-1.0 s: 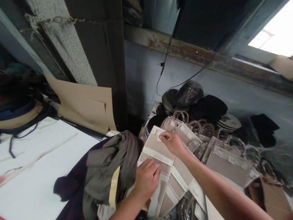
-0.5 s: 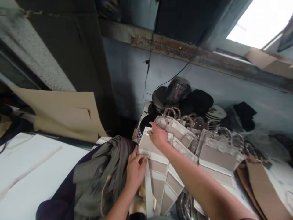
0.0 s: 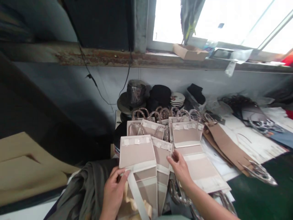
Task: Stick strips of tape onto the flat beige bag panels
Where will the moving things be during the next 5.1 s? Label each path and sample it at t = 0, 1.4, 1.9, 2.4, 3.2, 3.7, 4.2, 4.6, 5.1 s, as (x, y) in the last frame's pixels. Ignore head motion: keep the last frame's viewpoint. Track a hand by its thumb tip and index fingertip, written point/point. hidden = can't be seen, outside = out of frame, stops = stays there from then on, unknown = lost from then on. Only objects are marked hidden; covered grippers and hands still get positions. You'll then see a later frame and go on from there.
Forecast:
strip of tape with yellow backing: (136, 196) (140, 160) (171, 166) (211, 174) (213, 159) (209, 162) (212, 162) (198, 154) (214, 153)
bunch of beige and tan bag panels: (141, 172) (147, 150) (219, 147) outside (245, 135) stops
bunch of beige and tan bag panels: (195, 156) (195, 156) (195, 156) (195, 156) (195, 156) (226, 162) (222, 157) (252, 151) outside
left hand: (129, 171)/(129, 172) (141, 149)/(137, 149) unknown
right hand: (169, 157)/(172, 151) (159, 145)/(160, 137) (284, 139)/(243, 129) outside (227, 149)/(228, 147) (218, 144)/(217, 149) (216, 140)/(214, 141) (243, 137)/(232, 136) outside

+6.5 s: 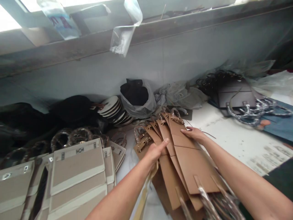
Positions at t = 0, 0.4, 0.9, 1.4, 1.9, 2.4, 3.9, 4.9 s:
strip of tape with yellow backing: (145, 193) (149, 219) (142, 215) (136, 212) (131, 201) (127, 207) hidden outside
bunch of beige and tan bag panels: (169, 174) (182, 177) (151, 167) (138, 160) (140, 145) (148, 161) (161, 150) (161, 150)
bunch of beige and tan bag panels: (192, 159) (197, 163) (183, 184) (165, 180) (163, 170) (170, 172) (175, 169) (175, 169)
left hand: (170, 140)/(169, 144) (184, 144)/(181, 137) (160, 189)/(164, 169) (142, 164)/(146, 161) (147, 144)/(145, 143) (140, 147)/(136, 146) unknown
right hand: (182, 130)/(186, 128) (184, 127)/(186, 125) (180, 136)/(180, 133) (168, 150)/(169, 146) (164, 135)/(165, 135) (155, 131)/(167, 120) unknown

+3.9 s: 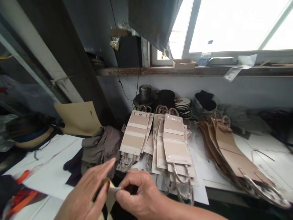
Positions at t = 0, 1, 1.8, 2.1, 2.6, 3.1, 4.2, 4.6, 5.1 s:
strip of tape with yellow backing: hidden (177, 136) (160, 136) (172, 132) (163, 143) (164, 144) (155, 141) (156, 142) (162, 147)
beige bag panel with handles: (175, 139) (175, 139) (177, 142) (177, 144) (177, 144) (181, 145) stops
right hand: (121, 194)/(120, 200) (183, 132)/(181, 131) (183, 117)/(182, 118) (180, 117)/(179, 118) (182, 114)/(182, 116) (176, 131)/(175, 132) (173, 117)/(172, 118) (173, 117)/(173, 119) (175, 117)/(173, 115)

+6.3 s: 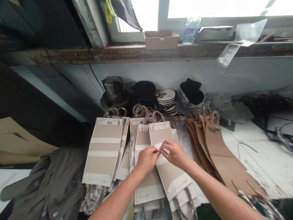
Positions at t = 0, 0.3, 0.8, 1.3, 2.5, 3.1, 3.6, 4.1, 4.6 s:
strip of tape with yellow backing: (155, 159) (156, 157) (152, 154) (147, 165) (133, 188) (136, 180) (148, 179) (162, 176) (159, 179)
beige bag panel with handles: (168, 160) (168, 160) (168, 160) (168, 160) (168, 160) (167, 157) (161, 160) (192, 158) outside
left hand: (159, 152)/(159, 156) (158, 151)/(160, 155) (155, 151)/(156, 153) (152, 156)/(154, 150) (154, 145)/(155, 146) (156, 141)/(157, 144) (153, 150)/(153, 153) (172, 154)/(171, 159) (170, 161)/(168, 164)
right hand: (162, 151)/(160, 151) (162, 140)/(162, 142) (153, 127)/(153, 128) (158, 130)/(157, 130) (179, 132)/(179, 135) (175, 131)/(176, 130) (178, 130)/(178, 127) (206, 140)/(199, 138) outside

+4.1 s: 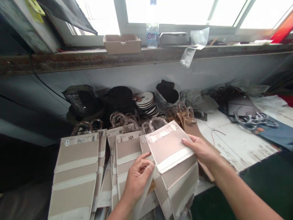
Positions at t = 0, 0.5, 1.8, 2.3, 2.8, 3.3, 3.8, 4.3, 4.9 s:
strip of tape with yellow backing: (143, 196) (143, 197) outside outside outside (139, 206) (139, 202) (136, 208) (129, 219)
beige bag panel with handles: (175, 160) (277, 132) (206, 154) stops
left hand: (152, 165)/(152, 170) (152, 171)/(151, 174) (150, 185)/(144, 193) (145, 187)/(147, 189) (150, 177)/(153, 181) (149, 167)/(151, 169) (147, 171)/(149, 168) (146, 171)/(143, 154) (145, 169)/(147, 174)
right hand: (182, 140)/(177, 138) (277, 108)/(273, 106) (149, 186)/(149, 189) (151, 180)/(148, 182) (157, 164)/(155, 166) (152, 138)/(152, 139) (154, 135)/(153, 133) (148, 164)/(145, 162) (149, 152)/(149, 155)

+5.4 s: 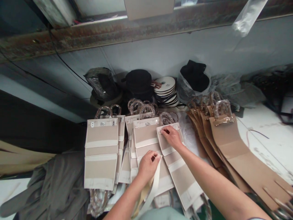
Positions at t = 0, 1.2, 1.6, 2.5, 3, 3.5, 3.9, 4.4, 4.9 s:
strip of tape with yellow backing: (152, 189) (142, 207) (149, 192) (145, 181) (153, 165) (139, 201) (135, 204) (138, 190) (138, 195)
left hand: (159, 156)/(160, 160) (156, 162)/(158, 164) (157, 164)/(157, 167) (151, 156)/(149, 165) (155, 165)/(157, 155) (153, 161)/(154, 164) (151, 161)/(153, 164) (148, 158)/(150, 160) (148, 164)/(145, 149)
right hand: (162, 131)/(162, 131) (163, 156)/(163, 159) (159, 123)/(159, 125) (154, 135)/(154, 130) (156, 161)/(156, 162) (155, 158)/(156, 161) (150, 131)/(150, 133) (146, 124)/(147, 123) (145, 148)/(144, 146)

